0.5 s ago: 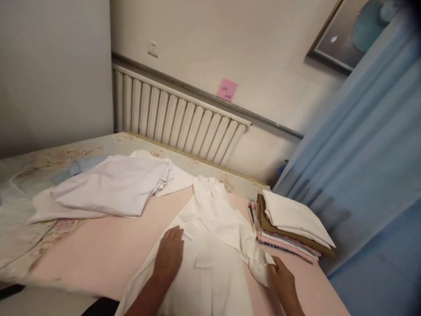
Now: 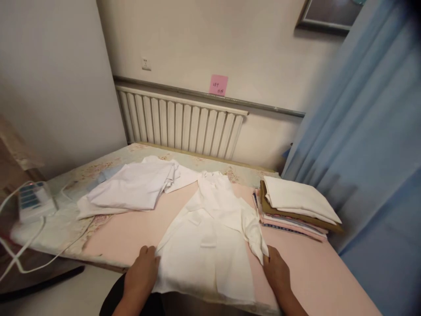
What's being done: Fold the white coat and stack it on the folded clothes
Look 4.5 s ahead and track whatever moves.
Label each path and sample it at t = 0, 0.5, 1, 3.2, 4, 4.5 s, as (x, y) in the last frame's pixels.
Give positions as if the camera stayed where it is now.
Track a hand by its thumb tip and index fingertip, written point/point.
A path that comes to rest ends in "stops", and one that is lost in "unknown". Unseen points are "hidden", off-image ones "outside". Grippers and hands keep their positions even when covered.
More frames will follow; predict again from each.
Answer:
white coat: (210, 230) (213, 229) (222, 231) (211, 225) (210, 209) (211, 213)
left hand: (156, 254)/(155, 256) (152, 257)/(155, 260) (192, 258)/(192, 264) (202, 261)/(204, 265) (197, 219)/(203, 220) (198, 225)/(204, 225)
right hand: (267, 253)/(263, 248) (269, 254)/(265, 249) (269, 254)/(265, 249) (216, 194)/(212, 188) (206, 187)/(203, 188) (196, 175)/(199, 174)

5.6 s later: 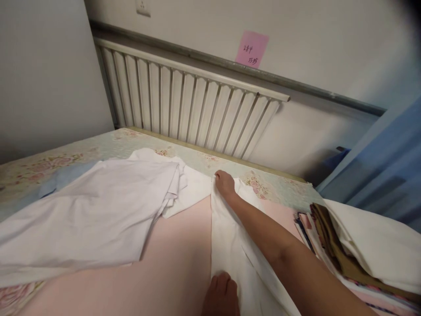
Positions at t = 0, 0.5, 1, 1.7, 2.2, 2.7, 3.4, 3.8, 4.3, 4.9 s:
white coat: (234, 250) (243, 257) (262, 282) (281, 312) (281, 312) (276, 309) outside outside outside outside
left hand: (224, 293)/(234, 292) (228, 295)/(239, 296) (238, 315)/(238, 286) outside/(242, 299) outside outside unknown
right hand: (219, 177)/(215, 176) (232, 197)/(228, 189) outside outside outside outside unknown

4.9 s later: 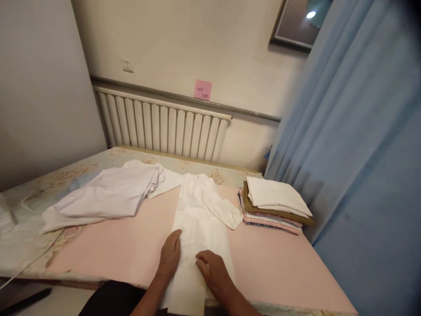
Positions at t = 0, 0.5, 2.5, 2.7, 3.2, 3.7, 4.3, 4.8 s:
white coat: (201, 231) (200, 227) (203, 221) (203, 220) (203, 215) (204, 214) (201, 223) (200, 226)
left hand: (177, 239)/(181, 231) (184, 243)/(187, 234) unknown
right hand: (199, 263)/(194, 260) (211, 246)/(207, 240) (180, 218)/(172, 216) (174, 205)/(165, 201) (173, 177)/(166, 169) (185, 181)/(179, 175) (220, 261)/(214, 261) (232, 263)/(220, 257)

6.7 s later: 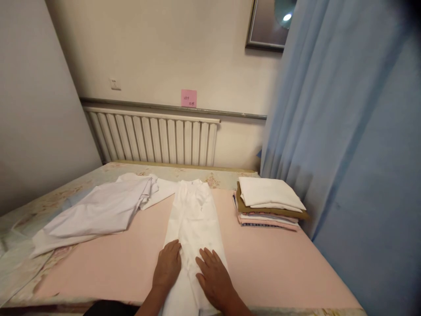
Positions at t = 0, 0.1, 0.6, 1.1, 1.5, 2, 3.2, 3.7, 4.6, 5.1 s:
right hand: (200, 275)/(195, 260) (200, 274)/(196, 259) (200, 274)/(195, 259) (200, 274)/(196, 260) (200, 274)/(195, 259) (200, 274)/(196, 260) (200, 273)/(196, 260) (201, 273)/(196, 260) (212, 258)/(209, 246) (216, 257)/(214, 246)

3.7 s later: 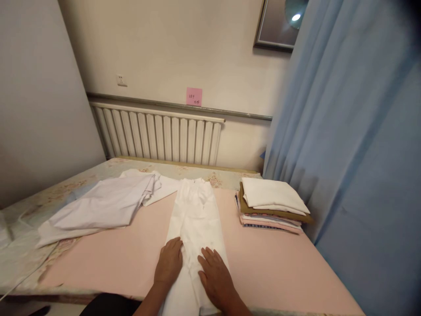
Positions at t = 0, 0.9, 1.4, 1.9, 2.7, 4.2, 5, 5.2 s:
left hand: (179, 249)/(184, 242) (178, 249)/(184, 241) (177, 250)/(184, 242) (178, 250)/(184, 242) (178, 250)/(184, 242) (173, 239)/(176, 237) (172, 235)/(173, 235) (172, 233)/(173, 233)
right hand: (202, 271)/(197, 258) (214, 257)/(211, 245) (217, 256)/(215, 245) unknown

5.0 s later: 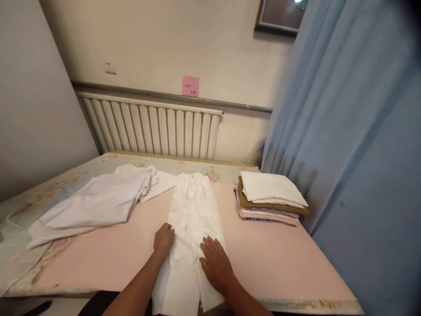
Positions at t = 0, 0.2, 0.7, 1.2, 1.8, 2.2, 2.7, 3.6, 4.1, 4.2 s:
left hand: (171, 231)/(172, 230) (171, 229)/(172, 229) (171, 226)/(169, 222) (198, 236)/(196, 224) (190, 240)/(189, 226) stops
right hand: (203, 258)/(199, 244) (203, 258)/(200, 243) (204, 255)/(203, 241) (204, 255)/(203, 241) (217, 222)/(214, 218) (212, 222)/(213, 221) (218, 221)/(217, 222) (194, 226)/(196, 214) (201, 228)/(203, 217) (201, 225)/(204, 215)

